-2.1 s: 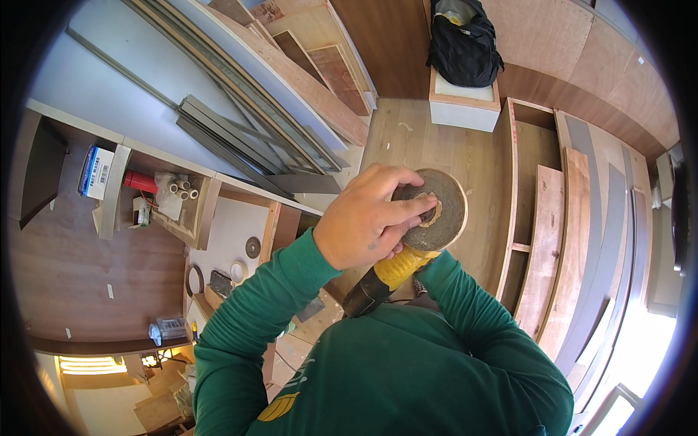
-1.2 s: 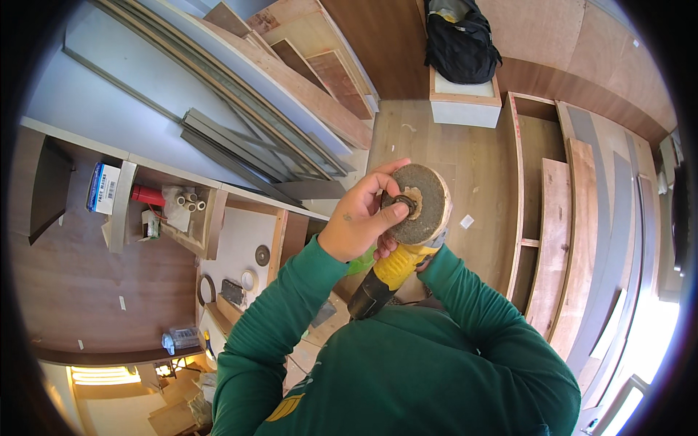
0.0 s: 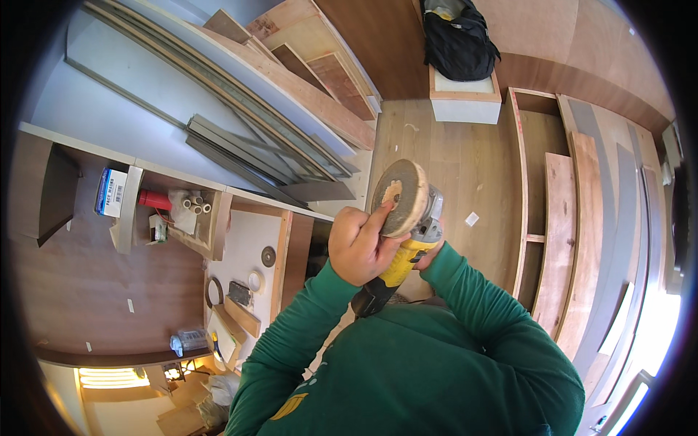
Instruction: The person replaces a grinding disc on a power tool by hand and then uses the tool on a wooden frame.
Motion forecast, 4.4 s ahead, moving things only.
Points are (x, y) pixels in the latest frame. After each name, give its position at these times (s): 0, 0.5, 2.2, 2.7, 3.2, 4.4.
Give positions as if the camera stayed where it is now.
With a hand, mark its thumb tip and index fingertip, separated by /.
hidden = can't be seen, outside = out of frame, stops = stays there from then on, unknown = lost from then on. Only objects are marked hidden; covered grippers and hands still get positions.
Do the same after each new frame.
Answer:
yellow and black angle grinder: (401, 259) (397, 254) (390, 250) (387, 250) (385, 251) (377, 253)
thick wood-backed sanding disc: (399, 198) (353, 187) (361, 191) (363, 193) (352, 201) (349, 212)
dark metal lock nut: hidden hidden (320, 202) (317, 241) hidden hidden
left hand: (401, 234)/(388, 203) (350, 211)/(349, 206) (326, 214)/(328, 196) (309, 219)/(327, 215) (356, 227)/(353, 216) (349, 247)/(344, 223)
right hand: (422, 198)/(393, 197) (418, 202)/(385, 222) (410, 195)/(379, 215) (398, 206)/(382, 223) (408, 194)/(373, 203) (395, 196)/(363, 206)

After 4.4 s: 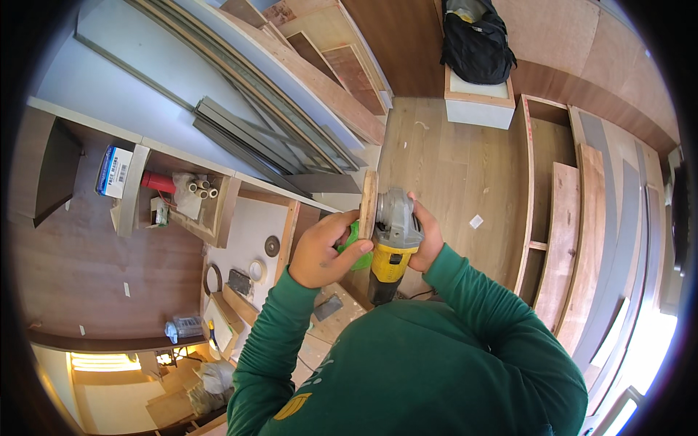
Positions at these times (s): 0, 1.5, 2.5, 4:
yellow and black angle grinder: (392, 251) (392, 259) (405, 275) (412, 269)
thick wood-backed sanding disc: (369, 207) (360, 234) (426, 226) (437, 215)
left hand: (367, 243)/(362, 218) (357, 262)/(343, 196) (406, 202)/(408, 197) (369, 238)/(380, 219)
right hand: (413, 194)/(380, 202) (406, 203)/(375, 219) (412, 224)/(393, 216) (425, 227)/(407, 227)

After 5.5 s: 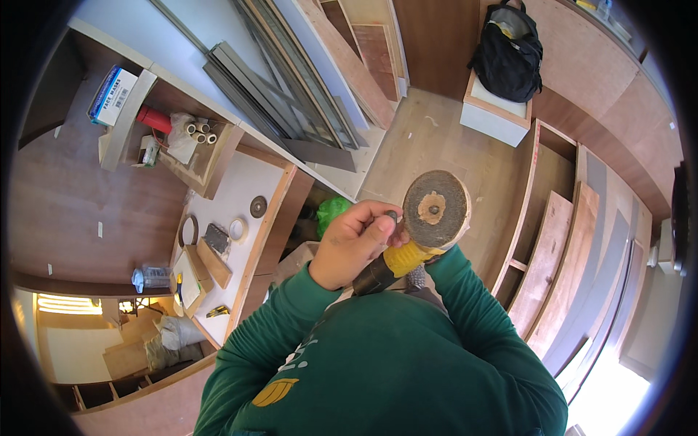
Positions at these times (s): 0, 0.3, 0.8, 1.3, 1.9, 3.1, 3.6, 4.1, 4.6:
yellow and black angle grinder: (404, 258) (404, 262) (403, 261) (402, 249) (406, 249) (410, 248) (404, 240) (446, 223) (478, 201)
thick wood-backed sanding disc: (436, 209) (438, 211) (434, 213) (417, 195) (420, 194) (410, 192) (378, 179) (354, 188) (368, 247)
dark metal lock nut: (390, 218) (423, 209) (420, 207) (352, 231) (352, 233) hidden (350, 216) hidden hidden
left hand: (387, 223)/(399, 213) (426, 228)/(426, 196) (422, 224)/(419, 193) (349, 219)/(370, 206) (353, 217)/(369, 202) (408, 229)/(399, 197) (382, 211)/(369, 192) (330, 204)/(337, 206) (408, 336)/(383, 315)
right hand: (417, 217)/(406, 210) (437, 199)/(414, 187) (443, 198)/(415, 190) (441, 202)/(402, 200) (444, 204)/(406, 201) (439, 200)/(409, 193) (442, 198)/(408, 196) (486, 184)/(452, 190) (511, 213)/(479, 211)

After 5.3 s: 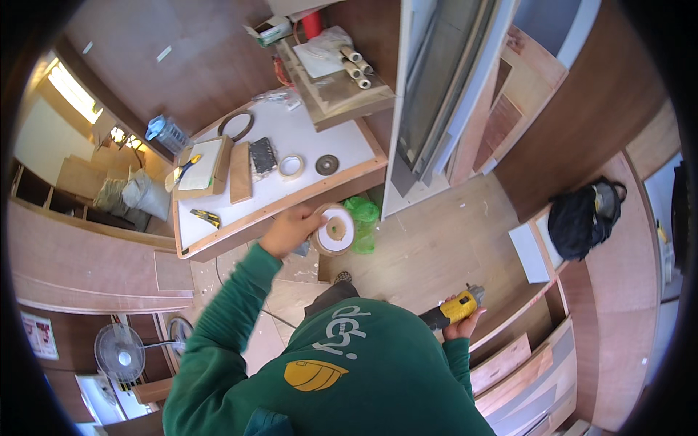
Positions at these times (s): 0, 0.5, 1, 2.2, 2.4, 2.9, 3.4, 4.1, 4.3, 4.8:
yellow and black angle grinder: (456, 308) (475, 302) (482, 338) hidden hidden (458, 316) (457, 360) (463, 367) (463, 369) (457, 372)
thick wood-backed sanding disc: (334, 229) (292, 170) (307, 139) (301, 141) stops
dark metal lock nut: hidden hidden hidden (298, 168) (301, 173) (359, 207) (465, 272) (469, 296) (469, 302) (471, 316)
round metal flange washer: hidden hidden hidden (305, 162) (310, 168) (378, 181) (482, 281) (500, 323) (498, 324) (489, 325)
left hand: (326, 221)/(320, 231) (284, 171)/(282, 183) (313, 138)/(311, 146) (299, 154)/(315, 155) (307, 160)/(323, 162) (372, 170)/(385, 185) (474, 297)/(495, 277) (490, 335)/(512, 318) (487, 336)/(509, 319) (477, 337)/(500, 319)
right hand: (487, 309)/(464, 294) (489, 288)/(484, 287) (475, 361)/(491, 356) (418, 341)/(433, 335) (419, 335)/(433, 328) (467, 321)/(465, 296) (494, 358)/(464, 314) (493, 358)/(468, 337) (493, 358)/(469, 338) (489, 360)/(463, 340)

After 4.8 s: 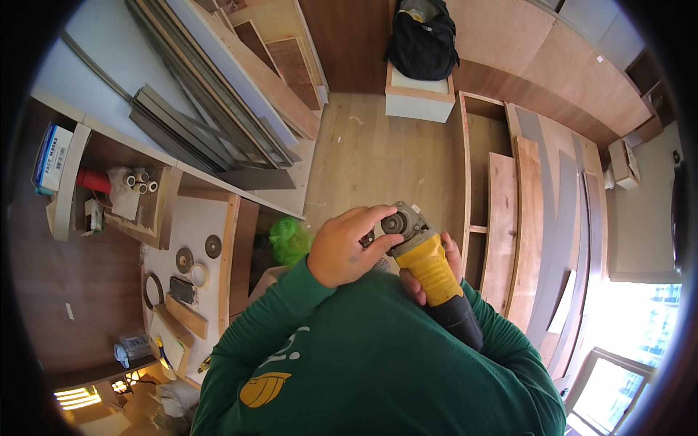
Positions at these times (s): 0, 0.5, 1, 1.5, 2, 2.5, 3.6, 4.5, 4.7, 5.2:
dark metal lock nut: (366, 239) (344, 258) (342, 261) (340, 259) (339, 257) (337, 256) (373, 240) (359, 244) (347, 243) (318, 241)
round metal flange washer: (392, 223) (366, 237) (362, 240) (359, 240) (361, 236) (359, 238) (401, 225) stops
left hand: (397, 242)/(393, 209) (369, 251)/(364, 223) (367, 254)/(359, 224) (366, 253)/(357, 228) (367, 253)/(356, 222) (367, 253)/(351, 223) (409, 246)/(393, 212) (392, 251)/(387, 203) (363, 234)/(369, 208) (295, 210)/(345, 208)
right hand: (450, 230)/(401, 250) (443, 239)/(402, 260) (447, 253)/(405, 238) (438, 253)/(404, 240) (445, 245)/(400, 241) (441, 251)/(401, 237) (449, 232)/(401, 246) (451, 231)/(397, 248) stops

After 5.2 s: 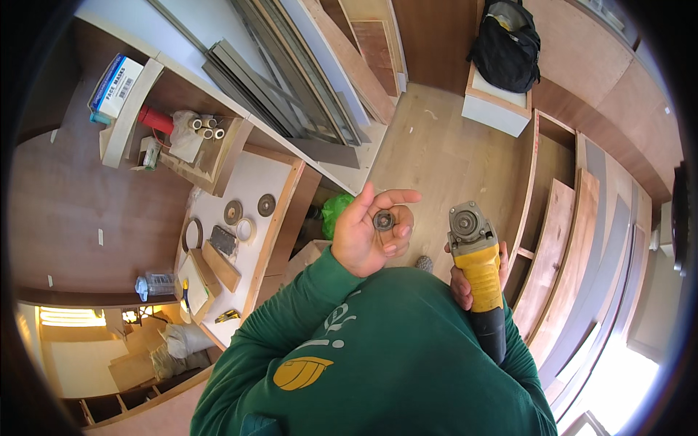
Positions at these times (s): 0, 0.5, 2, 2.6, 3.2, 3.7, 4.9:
yellow and black angle grinder: (480, 278) (485, 269) (443, 281) (457, 280) (475, 285) (478, 285) (467, 283)
dark metal lock nut: (384, 220) (350, 239) hidden hidden hidden hidden hidden
round metal flange washer: (466, 222) (472, 217) (432, 220) hidden hidden hidden hidden
thin dark grinding disc: (266, 205) (266, 205) (262, 207) (414, 221) (447, 223) (453, 225) (427, 231)
left hand: (368, 184)/(418, 194) (353, 226)/(362, 217) (257, 206)/(254, 208) (402, 211)/(404, 210) (429, 213)/(429, 214) (438, 214)/(436, 211) (407, 223)/(408, 224)
right hand: (509, 239)/(447, 244) (509, 233)/(451, 240) (478, 243)/(414, 241) (481, 234)/(428, 243) (498, 241)/(448, 252) (502, 244)/(451, 258) (489, 236)/(437, 257)

